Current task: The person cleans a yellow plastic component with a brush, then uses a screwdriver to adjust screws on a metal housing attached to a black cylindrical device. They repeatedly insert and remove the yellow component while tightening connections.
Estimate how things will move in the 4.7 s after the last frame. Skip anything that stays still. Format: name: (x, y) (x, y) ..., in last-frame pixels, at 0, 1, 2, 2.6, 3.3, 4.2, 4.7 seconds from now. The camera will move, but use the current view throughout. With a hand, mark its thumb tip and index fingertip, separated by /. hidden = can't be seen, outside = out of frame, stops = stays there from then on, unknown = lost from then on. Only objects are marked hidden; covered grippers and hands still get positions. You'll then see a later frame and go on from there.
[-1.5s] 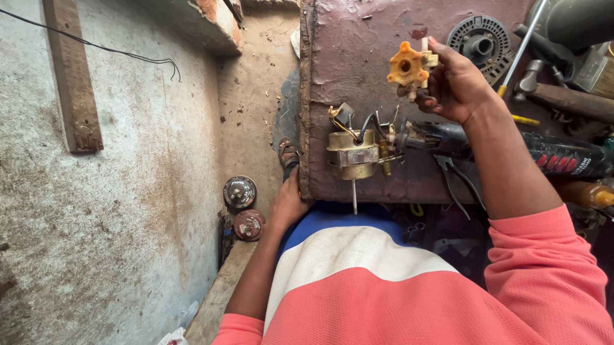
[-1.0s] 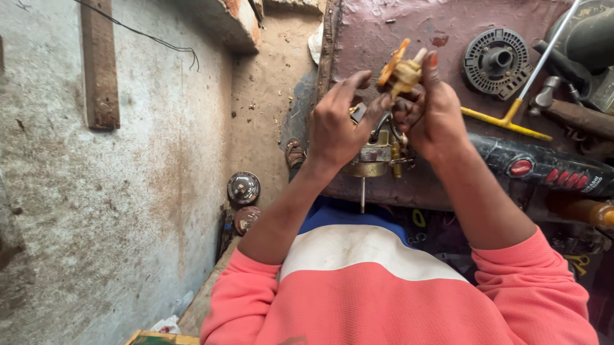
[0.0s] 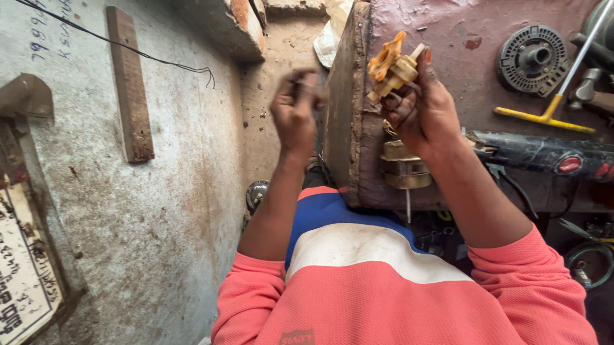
yellow plastic gearbox with orange knob: (393, 69) (341, 61) (338, 63) (322, 71) (324, 74) (328, 80) (341, 82)
left hand: (315, 80)/(316, 68) (280, 72)/(286, 82) (261, 75)/(275, 85) (282, 77)/(285, 70) (291, 81)/(289, 80) (314, 104)/(307, 86) (271, 90)/(269, 88)
right hand: (431, 52)/(391, 66) (363, 61)/(353, 48) (345, 75)/(364, 63) (332, 76)/(344, 64) (331, 82)/(342, 70) (351, 86)/(331, 86) (356, 89)/(334, 84)

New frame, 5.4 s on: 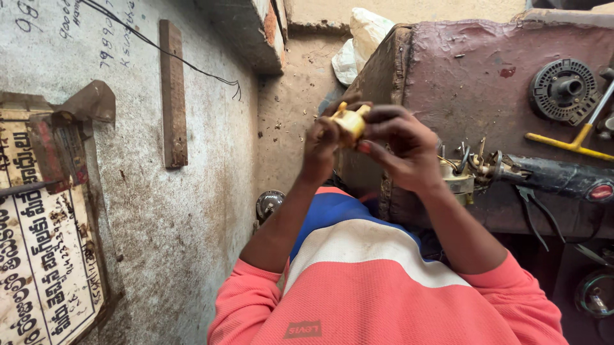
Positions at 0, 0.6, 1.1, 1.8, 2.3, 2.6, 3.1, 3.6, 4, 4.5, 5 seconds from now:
yellow plastic gearbox with orange knob: (349, 123) (360, 129) (360, 146) (367, 143) (383, 157) (388, 162) (392, 159) (391, 159) (309, 160) (286, 152) (276, 136)
paintbrush with grey handle: hidden hidden hidden outside outside outside outside outside (411, 129) (325, 124) (344, 105)
left hand: (330, 121)/(354, 105) (337, 125)/(366, 106) (322, 113)/(367, 122) (395, 165)/(378, 126) (399, 175)/(388, 135) (404, 181)/(393, 139) (407, 179)/(396, 140) (404, 181)/(401, 137) (326, 183)/(317, 134) (299, 170)/(291, 133) (264, 138)/(283, 117)
right hand: (362, 147)/(367, 128) (378, 137)/(378, 130) (363, 169)/(354, 129) (385, 177)/(407, 136) (593, 142)/(595, 127) (586, 122)/outside outside outside (375, 141)/(373, 128) (318, 125)/(306, 117) (335, 105)/(334, 87)

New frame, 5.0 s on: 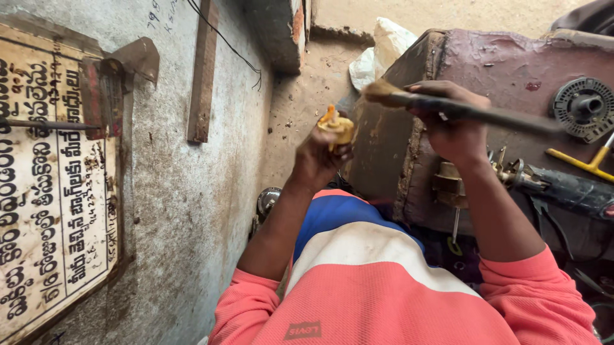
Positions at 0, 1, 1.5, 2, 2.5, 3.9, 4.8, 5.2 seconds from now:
yellow plastic gearbox with orange knob: (335, 129) (357, 113) (406, 150) (412, 169) (382, 176) (292, 193) (475, 164) outside
paintbrush with grey handle: (436, 104) (504, 131) outside (587, 126) (543, 70) (513, 95) (555, 134) (555, 134)
left hand: (326, 129)/(343, 111) (333, 106)/(358, 102) (385, 141)/(393, 133) (394, 164)/(399, 155) (370, 169)/(373, 163) (290, 190)/(276, 183) (459, 169)/(461, 143) (539, 179)/(529, 133)
right hand: (407, 105)/(411, 87) (486, 142)/(500, 121) outside (552, 131)/(561, 125) (522, 76)/(532, 66) (511, 106)/(494, 103) (530, 191)/(538, 145) outside

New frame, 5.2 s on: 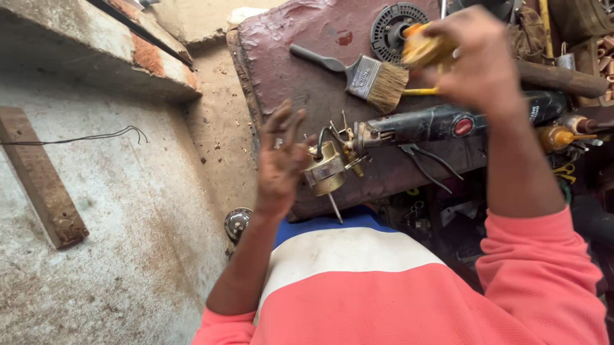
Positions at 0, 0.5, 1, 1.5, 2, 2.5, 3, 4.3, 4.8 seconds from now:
yellow plastic gearbox with orange knob: (427, 46) (466, 23) hidden hidden hidden hidden (468, 31) stops
yellow-handled screwdriver: (353, 159) (353, 159) (354, 158) (395, 212) (462, 75) (438, 66) stops
left hand: (305, 149)/(284, 108) (240, 181)/(236, 175) (253, 173)/(262, 183) (246, 163)/(249, 176) (230, 177)/(237, 184) (282, 200)/(281, 197) (270, 195)/(272, 193) (271, 191)/(273, 191) (275, 189)/(278, 190)
right hand: (421, 70)/(431, 31) (460, 38)/(486, 16) (366, 174)/(376, 163) (407, 230)/(417, 223) (476, 102)/(481, 97) (403, 145)/(406, 145) (387, 164)/(388, 158) (393, 180)/(386, 181) (355, 167)/(360, 158)

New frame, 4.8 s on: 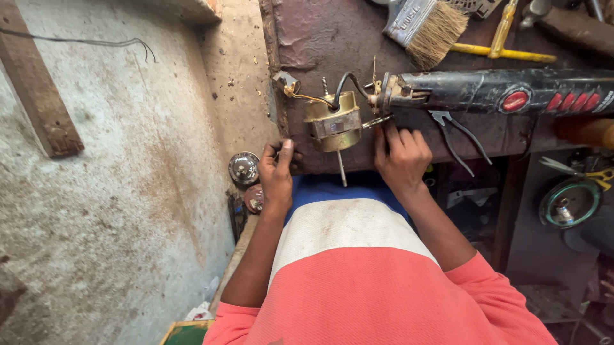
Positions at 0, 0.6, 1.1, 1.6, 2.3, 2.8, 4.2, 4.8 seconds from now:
pair of small oil bottles: (587, 131) (587, 131) (587, 131) (587, 131) (587, 131) (587, 131) (594, 230) (436, 272)
left hand: (289, 142)/(292, 144) (294, 143)/(299, 150) (289, 137)/(294, 144) (288, 145)/(293, 146) (310, 143)/(299, 131) (304, 136)/(297, 123) (481, 211)/(467, 206) (538, 270)/(529, 270)
right hand: (380, 131)/(387, 122) (398, 131)/(405, 133) (530, 45)/(527, 39) (515, 42)/(522, 19) (411, 133)/(421, 106) (578, 146)/outside (539, 244)/(563, 187) (440, 277)/(412, 256)

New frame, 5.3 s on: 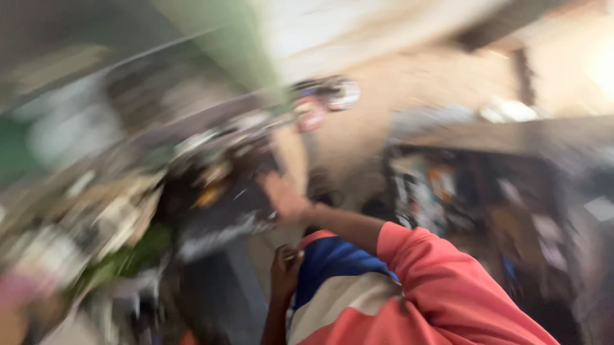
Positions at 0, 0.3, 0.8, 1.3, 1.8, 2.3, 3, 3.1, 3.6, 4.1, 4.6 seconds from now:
black fan column with brass motor: (433, 58) (433, 58) (433, 58) (433, 58) (583, 1) (562, 15) (524, 40) (527, 39) (525, 45) (540, 62) (542, 64)
small black knob: hidden hidden outside (604, 170) (609, 156) (613, 141) stops
left hand: (301, 251)/(292, 244) (301, 174)/(298, 169) (352, 70)/(348, 63) outside (433, 7)/outside outside outside outside outside outside outside
right hand: (259, 219)/(257, 174) (336, 169)/(332, 137) outside outside (521, 37)/outside (504, 64)/outside (497, 54)/(499, 21) (501, 54)/(502, 21) (493, 54)/(497, 21) (502, 48)/(512, 1) (511, 60)/(521, 1)

